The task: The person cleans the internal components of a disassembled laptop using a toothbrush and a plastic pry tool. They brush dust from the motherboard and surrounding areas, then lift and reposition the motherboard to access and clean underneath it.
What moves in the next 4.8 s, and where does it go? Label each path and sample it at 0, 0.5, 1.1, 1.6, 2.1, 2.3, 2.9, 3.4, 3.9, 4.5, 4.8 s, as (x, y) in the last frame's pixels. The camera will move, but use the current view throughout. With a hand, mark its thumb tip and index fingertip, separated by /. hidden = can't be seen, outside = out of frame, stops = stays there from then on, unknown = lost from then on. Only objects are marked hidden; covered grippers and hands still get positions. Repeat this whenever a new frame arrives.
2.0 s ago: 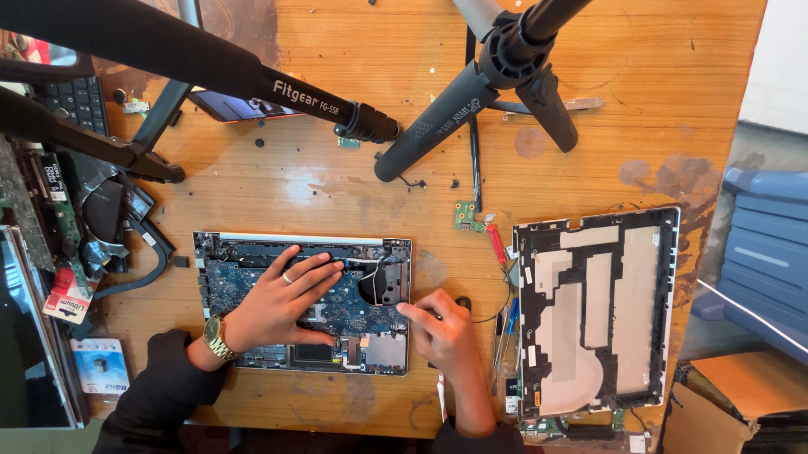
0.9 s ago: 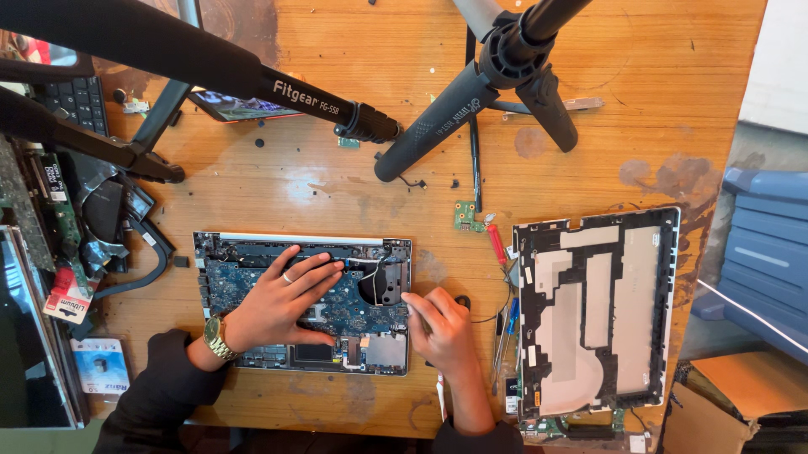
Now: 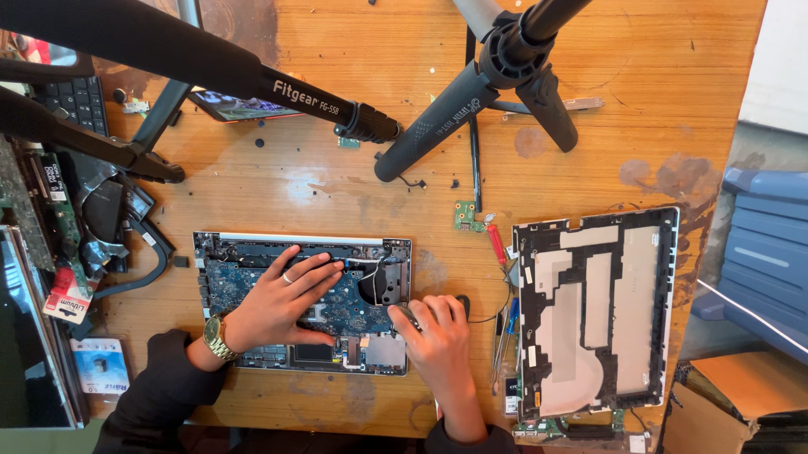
pink and white toothbrush: (438, 406) (438, 406) (438, 406) (438, 406) (438, 406) (438, 406) (438, 406) (438, 406) (429, 362) (439, 381) (349, 340)
small metal razor blade: (410, 319) hidden hidden hidden hidden hidden (426, 309) (437, 300) (461, 291) stops
right hand: (408, 319)/(396, 305) (413, 308)/(411, 293) (416, 311)/(409, 299) (418, 315)/(407, 299) (412, 318)/(404, 307) (412, 319)/(402, 304) (421, 311)/(422, 295) (436, 314)/(423, 285) (416, 361)/(442, 360) (445, 387)/(444, 373) (340, 348)/(336, 332)

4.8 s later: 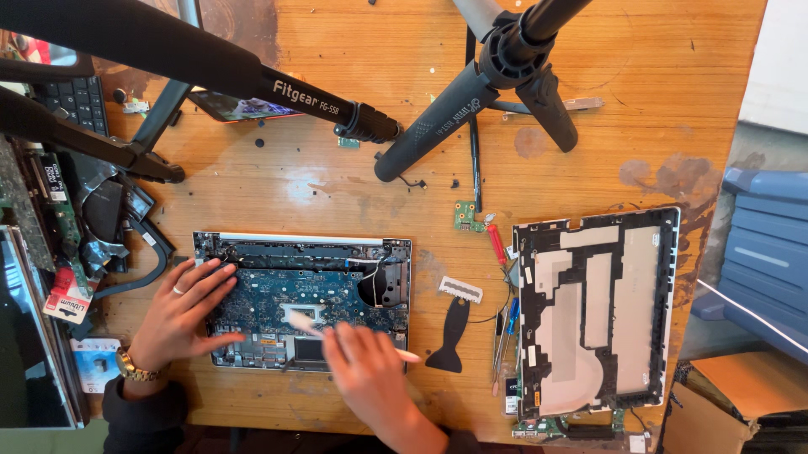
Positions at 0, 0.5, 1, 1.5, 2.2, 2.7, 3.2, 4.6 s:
pink and white toothbrush: (350, 339) (339, 314) (339, 312) (432, 326) (439, 348) stops
right hand: (341, 348)/(337, 332) (327, 309)/(327, 294) (324, 304)/(324, 291) (430, 330)/(433, 312) (388, 312)/(386, 296) (298, 300)/(286, 279) stops

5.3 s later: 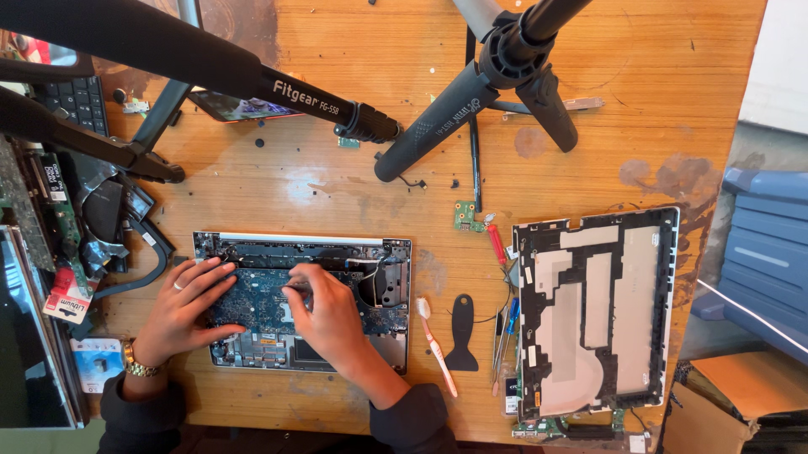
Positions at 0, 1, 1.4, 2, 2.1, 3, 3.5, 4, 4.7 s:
small metal razor blade: (298, 284) hidden hidden hidden hidden hidden hidden hidden (443, 321)
left hand: (243, 331)/(234, 280) (242, 332)/(234, 281) (242, 332)/(234, 280) (242, 332)/(234, 281) (242, 332)/(234, 280) (242, 332)/(234, 281) (242, 332)/(234, 280) (241, 332)/(234, 280) (170, 287)/(176, 279)
right hand: (285, 288)/(289, 276) (293, 282)/(268, 255) (286, 279)/(268, 257) (288, 279)/(266, 259) (290, 282)/(265, 261) (283, 278)/(269, 259) (279, 279)/(268, 260) (309, 293)/(294, 272) (439, 355)/(450, 351)

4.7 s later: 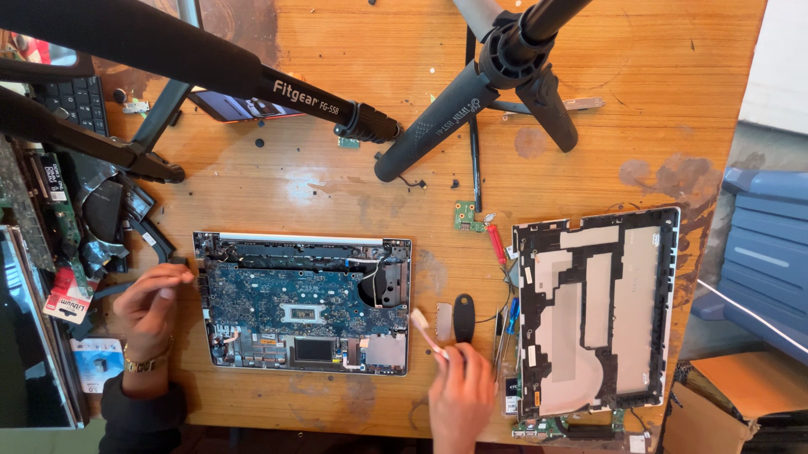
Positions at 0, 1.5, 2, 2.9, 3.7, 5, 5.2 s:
pink and white toothbrush: (441, 352) (269, 336) (261, 335) (234, 347) (237, 315) (450, 324) (450, 324)
left hand: (172, 288)/(178, 280) (192, 283)/(206, 277) (193, 282)/(205, 276) (198, 282)/(204, 279) (189, 275)/(193, 266) (187, 286)/(186, 285) (188, 285)/(188, 284)
right hand: (441, 356)/(452, 352) (261, 331)/(248, 308) (255, 335)/(240, 312) (236, 350)/(224, 325) (238, 336)/(223, 308) (331, 351)/(336, 307) (330, 342)/(337, 303)

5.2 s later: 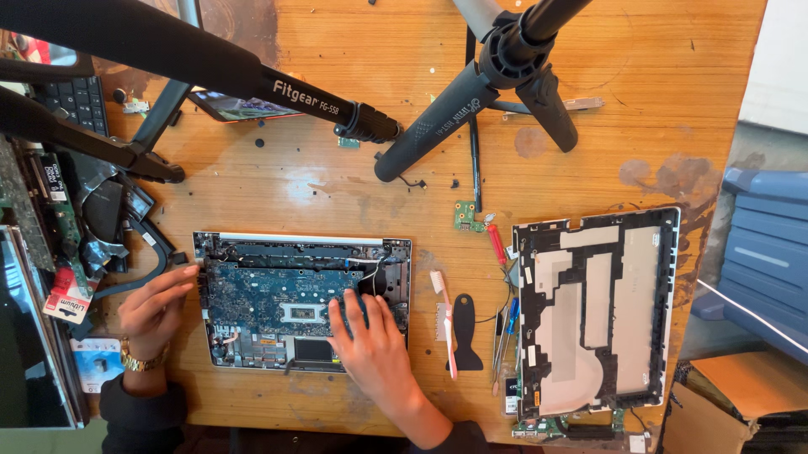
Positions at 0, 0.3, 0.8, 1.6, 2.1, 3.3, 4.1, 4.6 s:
blue laptop motherboard: (298, 300) (272, 300) (285, 230) (303, 235) (303, 237) (311, 235) (298, 281) (258, 301)
left hand: (186, 285)/(186, 284) (158, 283)/(167, 277) (191, 228)/(182, 200) (182, 230)/(171, 206) (207, 244)/(188, 220) (225, 245)/(207, 215) (179, 271)/(189, 248) (165, 282)/(169, 273)
right hand: (328, 342)/(335, 303) (313, 338)/(335, 308) (334, 215)/(349, 228) (203, 212)/(224, 188) (208, 208)/(226, 189) (225, 199)/(241, 190) (206, 264)/(214, 254) (305, 335)/(331, 280)

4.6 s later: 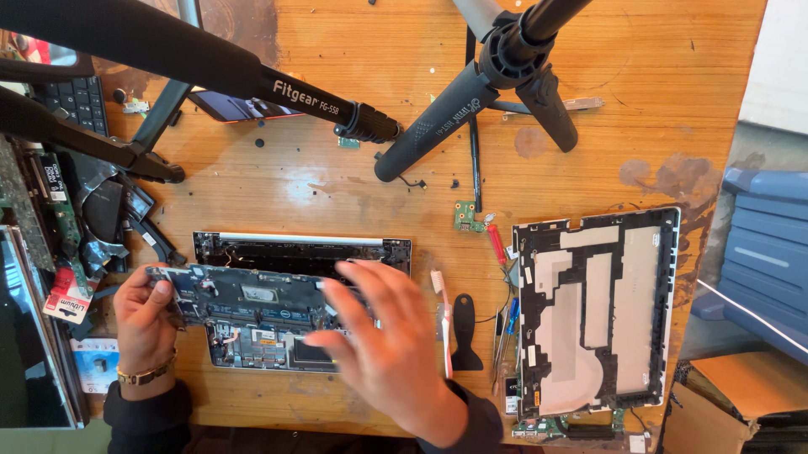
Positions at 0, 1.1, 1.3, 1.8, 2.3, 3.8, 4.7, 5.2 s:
pink and white toothbrush: (446, 323) (446, 323) (445, 323) (424, 351) (350, 338) (312, 324) (285, 319) (366, 336)
blue laptop motherboard: (259, 300) (299, 299) stops
left hand: (165, 282)/(169, 273) (213, 287)/(196, 261) (212, 285)/(198, 262) (214, 288)/(195, 266) (284, 338)/(278, 298) (282, 337)/(273, 304) (282, 335)/(272, 304) (264, 336)/(248, 288)
right hand: (306, 335)/(332, 280) (397, 316)/(414, 294) (433, 336)/(449, 325) (421, 368)/(431, 365) (358, 359)/(350, 336) (318, 341)/(307, 318) (304, 343)/(289, 317) (380, 349)/(378, 333)

